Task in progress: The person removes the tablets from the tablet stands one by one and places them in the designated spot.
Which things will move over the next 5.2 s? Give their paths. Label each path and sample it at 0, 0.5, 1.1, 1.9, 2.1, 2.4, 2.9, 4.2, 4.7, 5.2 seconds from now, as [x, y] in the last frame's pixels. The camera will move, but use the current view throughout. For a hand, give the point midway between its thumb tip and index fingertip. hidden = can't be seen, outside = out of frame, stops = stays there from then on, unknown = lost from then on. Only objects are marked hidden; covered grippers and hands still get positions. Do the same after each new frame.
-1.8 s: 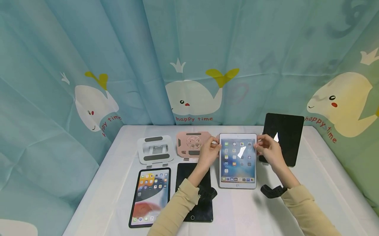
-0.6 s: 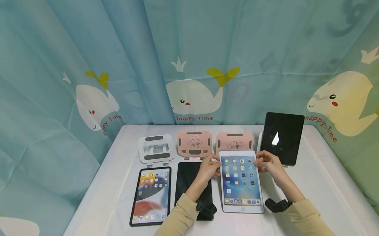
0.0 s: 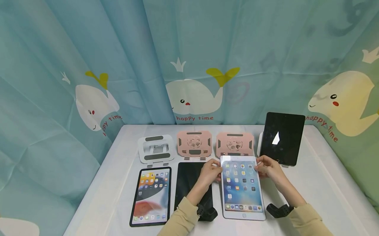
white tablet: [242, 187] [243, 190] [243, 192] stops
left hand: [223, 168] [221, 170] [222, 174] [222, 177] [222, 175] [223, 172] [230, 166] [252, 148] [257, 139] [261, 127]
right hand: [256, 165] [256, 169] [255, 172] [256, 174] [256, 174] [256, 174] [265, 172] [297, 141] [303, 134] [306, 127]

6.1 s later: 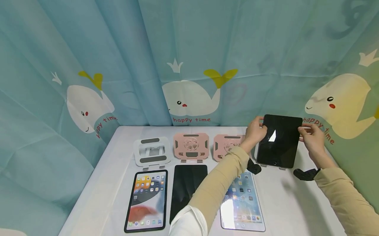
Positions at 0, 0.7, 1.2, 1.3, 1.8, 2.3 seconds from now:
black tablet: [280, 142] [281, 142] [282, 142] [283, 142] [285, 142] [286, 150]
left hand: [265, 122] [267, 121] [268, 122] [269, 122] [271, 122] [271, 129]
right hand: [301, 126] [305, 126] [305, 125] [306, 125] [310, 125] [310, 132]

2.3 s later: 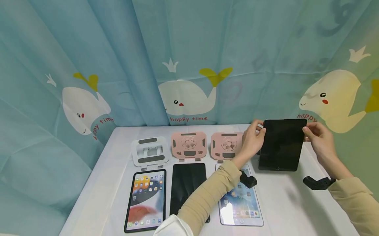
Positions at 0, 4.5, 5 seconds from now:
black tablet: [282, 146] [287, 197] [288, 198]
left hand: [266, 126] [269, 176] [269, 176]
right hand: [305, 127] [300, 174] [302, 173]

